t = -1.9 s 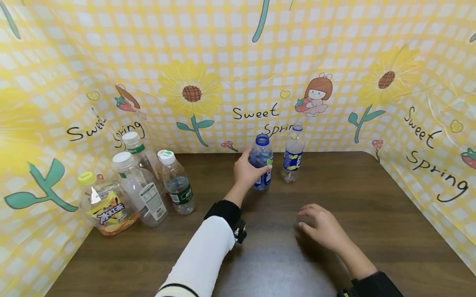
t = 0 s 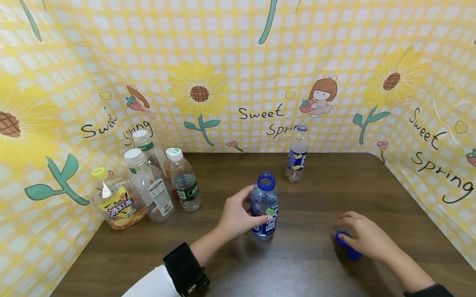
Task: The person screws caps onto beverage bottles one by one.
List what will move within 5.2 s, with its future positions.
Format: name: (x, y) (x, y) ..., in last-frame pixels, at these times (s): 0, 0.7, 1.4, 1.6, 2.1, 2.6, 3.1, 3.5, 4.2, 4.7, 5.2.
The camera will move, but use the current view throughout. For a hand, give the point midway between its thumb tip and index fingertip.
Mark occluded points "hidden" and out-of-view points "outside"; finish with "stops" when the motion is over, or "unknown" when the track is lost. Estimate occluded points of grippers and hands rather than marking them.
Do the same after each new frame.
wide blue bottle cap: (343, 238) (344, 239) (342, 240) (340, 234) (301, 185) (270, 177) (271, 176) (272, 176) (274, 180) stops
right hand: (327, 231) (331, 239) (327, 241) (324, 235) (287, 189) (258, 178) (258, 178) (259, 178) (256, 178) (262, 184) (261, 184)

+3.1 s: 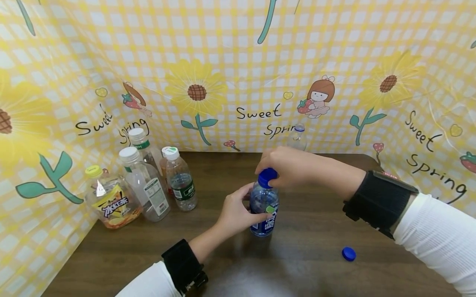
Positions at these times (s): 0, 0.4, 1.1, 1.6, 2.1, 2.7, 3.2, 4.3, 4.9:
right hand: (255, 179) (256, 179) (253, 178) (259, 184) (258, 184) (258, 181) (257, 178) (276, 205) (277, 217)

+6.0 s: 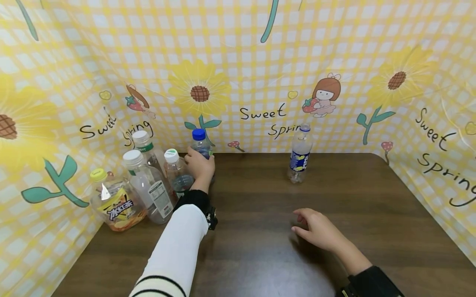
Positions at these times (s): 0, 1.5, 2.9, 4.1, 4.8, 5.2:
clear bottle with blue and yellow label: (300, 156) (300, 156) (303, 152) (299, 192) (282, 214) (276, 215)
left hand: (194, 151) (247, 154) (295, 141) (292, 177) (275, 196) (271, 198)
right hand: (285, 220) (291, 221) (299, 223) (308, 227) (332, 247) (341, 259)

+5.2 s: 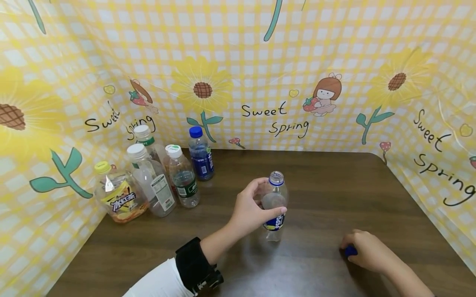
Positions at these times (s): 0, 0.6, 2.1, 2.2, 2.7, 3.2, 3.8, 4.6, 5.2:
clear bottle with blue and yellow label: (274, 207) (275, 208) (280, 212) (281, 212) (281, 214) stops
small blue bottle cap: (350, 250) (348, 239) (286, 179) (287, 178) (285, 179) (289, 177) (289, 181) stops
left hand: (270, 193) (271, 193) (278, 197) (279, 197) (278, 196) (281, 196) stops
right hand: (336, 254) (333, 242) (274, 182) (274, 183) (272, 177) (275, 182) stops

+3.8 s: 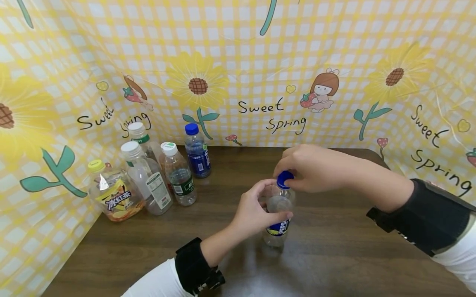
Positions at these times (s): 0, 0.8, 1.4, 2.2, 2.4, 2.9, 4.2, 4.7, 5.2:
clear bottle with blue and yellow label: (279, 213) (279, 213) (279, 214) (279, 216) (279, 217) (278, 213) (271, 210) (269, 211) (257, 203)
small blue bottle cap: (285, 179) (285, 180) (285, 181) (284, 183) (284, 185) (282, 179) (274, 178) (270, 179) (258, 174)
left hand: (277, 196) (278, 197) (277, 197) (278, 198) (277, 200) (277, 196) (269, 194) (264, 195) (252, 188)
right hand: (274, 181) (274, 184) (272, 181) (272, 184) (273, 186) (272, 182) (285, 191) (288, 221) (286, 228)

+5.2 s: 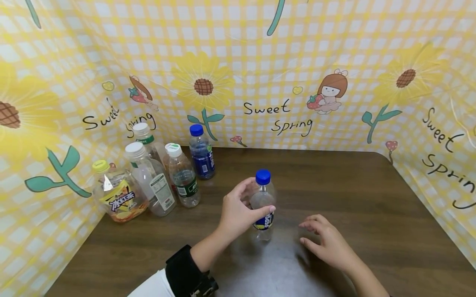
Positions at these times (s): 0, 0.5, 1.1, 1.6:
clear bottle with blue and yellow label: (263, 207) (229, 172) (211, 160) (208, 160)
small blue bottle cap: (263, 177) (224, 145) (206, 133) (202, 132)
left hand: (257, 191) (222, 158) (202, 146) (198, 145)

